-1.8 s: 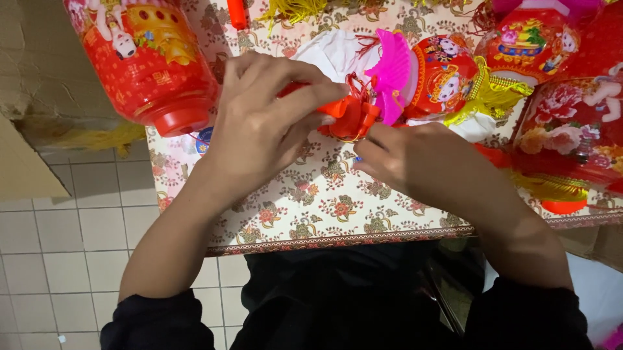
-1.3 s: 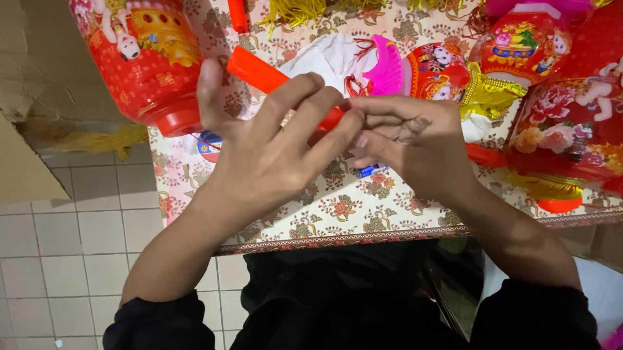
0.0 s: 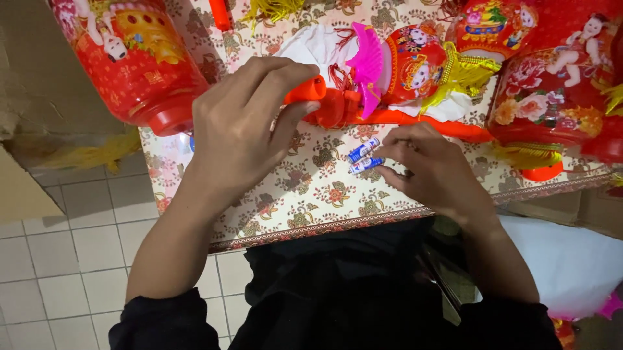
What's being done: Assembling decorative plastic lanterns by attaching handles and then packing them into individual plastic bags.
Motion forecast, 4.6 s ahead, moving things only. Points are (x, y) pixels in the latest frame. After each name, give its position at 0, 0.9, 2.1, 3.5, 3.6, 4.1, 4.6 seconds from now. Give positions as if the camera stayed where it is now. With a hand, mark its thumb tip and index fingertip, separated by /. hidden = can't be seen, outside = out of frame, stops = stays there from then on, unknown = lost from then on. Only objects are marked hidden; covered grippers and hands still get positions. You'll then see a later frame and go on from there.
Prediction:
red plastic lantern handle: (292, 92) (303, 100) (290, 100) (295, 105) (296, 105) (278, 103) (291, 100)
small red lantern with pink roof: (404, 66) (404, 66) (416, 45) (425, 39) (425, 44) (400, 60) (399, 38)
blue and white AA battery: (366, 166) (361, 150) stops
blue and white AA battery: (364, 150) (358, 138) stops
left hand: (313, 88)/(308, 74) (316, 97)/(322, 87) (305, 118)/(305, 90) (331, 114)/(308, 101) (327, 114)/(308, 101) (300, 112)/(281, 95) (313, 111)/(305, 69)
right hand: (377, 172)/(377, 154) (362, 159)/(361, 136) (346, 88)/(348, 96) (341, 97)/(342, 78) (336, 108)/(336, 82) (323, 96)/(318, 78) (335, 97)/(331, 78)

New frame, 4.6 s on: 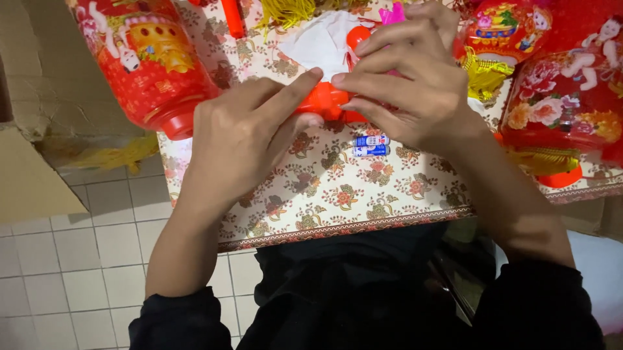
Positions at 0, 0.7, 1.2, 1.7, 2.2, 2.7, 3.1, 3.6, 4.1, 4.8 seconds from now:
red plastic lantern handle: (297, 104) (303, 107) (293, 104) (294, 94) (293, 96) (295, 97) (298, 94) (301, 107) (305, 107) (292, 80)
small red lantern with pink roof: (401, 44) (420, 38) (419, 40) (427, 35) (429, 34) (430, 39) (428, 40) (427, 44) (428, 43) (424, 53)
left hand: (319, 115)/(311, 74) (320, 116)/(319, 75) (324, 121)/(294, 81) (312, 102)/(302, 61) (316, 99)/(300, 70) (309, 87)/(305, 80) (318, 102)/(309, 78) (300, 93)/(320, 71) (322, 106)/(318, 87) (299, 87)/(298, 60)
right hand: (340, 101)/(337, 82) (346, 101)/(344, 83) (359, 99)/(352, 72) (370, 99)/(362, 65) (375, 95)/(362, 61) (368, 94)/(360, 66) (367, 96)/(360, 64) (373, 109)/(363, 82) (362, 104)/(356, 80) (388, 64)/outside

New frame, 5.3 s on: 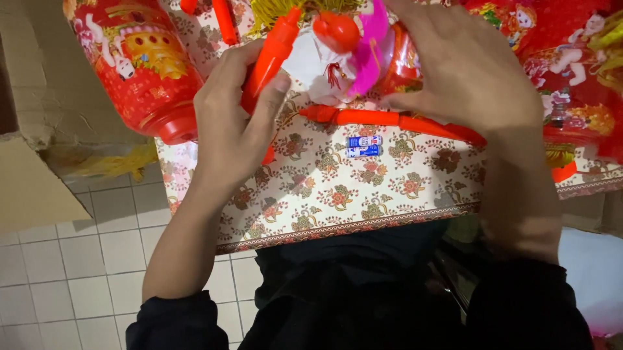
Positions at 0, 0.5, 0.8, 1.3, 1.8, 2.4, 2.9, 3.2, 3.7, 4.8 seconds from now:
red plastic lantern handle: (266, 70) (258, 65) (246, 71) (233, 51) (252, 74) (235, 72) (246, 75) (260, 86) (280, 99) (272, 91)
small red lantern with pink roof: (394, 56) (379, 52) (377, 51) (372, 54) (327, 74) (307, 67) (320, 72) (314, 67) (353, 93) (355, 87)
white wiping cloth: (464, 107) (464, 107) (464, 107) (464, 107) (464, 107) (403, 98) (409, 42) (325, 102) hidden (423, 18)
left hand: (282, 74)/(273, 48) (263, 69)/(272, 54) (236, 69)/(257, 19) (233, 62)/(262, 55) (316, 106)/(275, 43) (273, 75)/(245, 38) (291, 86)/(254, 49) (299, 94)/(284, 76) (328, 118)/(303, 80) (315, 98)/(291, 53)
right hand: (386, 108)/outside (406, 43)/outside (413, 33)/outside (396, 46)/outside (366, 108)/(347, 18) (451, 103)/(411, 81) (468, 27)/(454, 15) (326, 147)/(317, 99) (412, 57)/(372, 56) (410, 69)/(383, 55)

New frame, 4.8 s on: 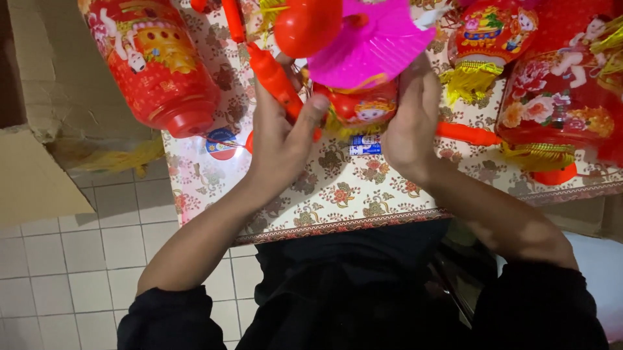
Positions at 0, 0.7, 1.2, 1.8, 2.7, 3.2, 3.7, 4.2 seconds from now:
red plastic lantern handle: (280, 87) (280, 103) (268, 82) (279, 94) (279, 91) (269, 51) (265, 53) (283, 111)
small red lantern with pink roof: (360, 86) (328, 83) (329, 76) (331, 83) (329, 99) (316, 82) (311, 89) (322, 91)
white wiping cloth: (428, 19) (370, 112) (419, 83) (358, 70) (381, 74) (329, 136) (322, 144) (351, 105)
left hand: (321, 95)/(300, 51) (324, 119)/(292, 73) (294, 96)/(286, 51) (324, 104)/(288, 62) (296, 105)/(295, 69) (281, 99)/(301, 51) (279, 99)/(290, 55) (266, 85)/(314, 59)
right hand: (414, 69)/(388, 56) (355, 127)/(366, 72) (430, 94)/(440, 94) (356, 128)/(351, 55) (383, 90)/(377, 71) (333, 142)/(334, 136) (336, 145)/(329, 145) (356, 126)/(358, 126)

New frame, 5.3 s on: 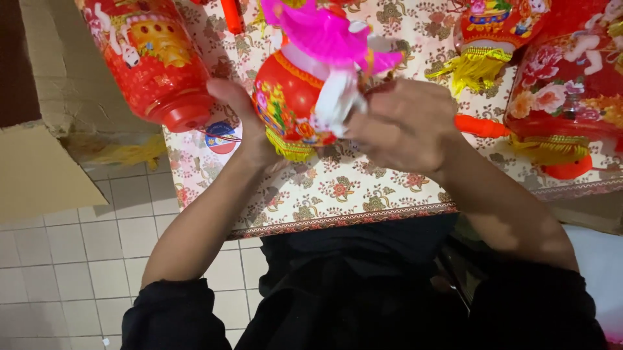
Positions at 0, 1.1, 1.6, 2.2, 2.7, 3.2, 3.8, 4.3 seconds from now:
red plastic lantern handle: hidden (274, 51) (278, 63) (258, 40) (273, 45) (264, 34) (278, 41) (269, 48)
small red lantern with pink roof: (300, 89) (298, 96) (304, 109) (315, 74) (312, 86) (308, 74) (320, 69) (316, 58)
white wiping cloth: (338, 100) (320, 125) (335, 99) (307, 134) (351, 68) (303, 132) (329, 90) (299, 104)
left hand: (221, 87)/(338, 68) (266, 68)/(303, 80) (241, 75)/(312, 58) (262, 62)/(297, 51) (261, 61)/(297, 66) (254, 59)/(302, 54) (283, 92)/(315, 60) (267, 72)/(310, 56)
right hand: (361, 130)/(356, 118) (330, 147)/(326, 143) (364, 121)/(351, 111) (319, 138)/(316, 140) (367, 106)/(354, 81) (316, 139)/(312, 137) (355, 132)/(342, 118) (312, 133)/(303, 118)

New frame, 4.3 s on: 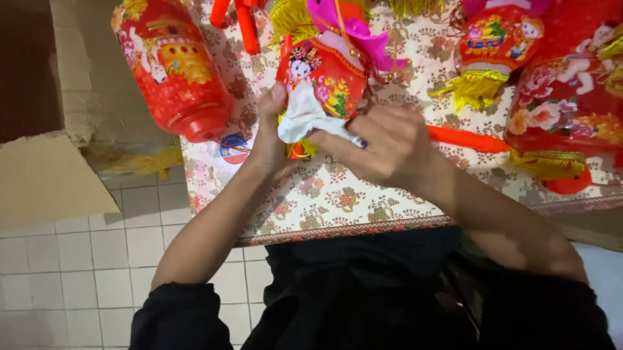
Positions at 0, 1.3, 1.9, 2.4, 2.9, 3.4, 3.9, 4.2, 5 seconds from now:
red plastic lantern handle: (283, 66) (281, 44) (281, 90) (262, 60) (264, 58) (279, 97) (281, 63) (272, 55) (278, 64)
small red lantern with pink roof: (326, 76) (307, 79) (324, 89) (303, 97) (302, 96) (321, 94) (312, 107) (306, 94) (310, 103)
white wiping cloth: (310, 117) (318, 111) (358, 77) (316, 151) (304, 151) (328, 108) (351, 90) (311, 146) (342, 84)
left hand: (282, 88)/(320, 73) (252, 70)/(273, 57) (281, 73)/(312, 71) (251, 98)/(294, 72) (254, 88)/(297, 70) (270, 93)/(304, 81) (253, 67)/(317, 75) (238, 61)/(301, 69) (267, 89)/(301, 58)
right hand: (321, 143)/(313, 130) (329, 134)/(325, 123) (385, 106)/(361, 86) (327, 164)/(347, 128) (325, 156)/(319, 153) (349, 137)/(337, 132) (371, 111)/(358, 103) (330, 150)/(331, 135) (373, 105)/(347, 80)

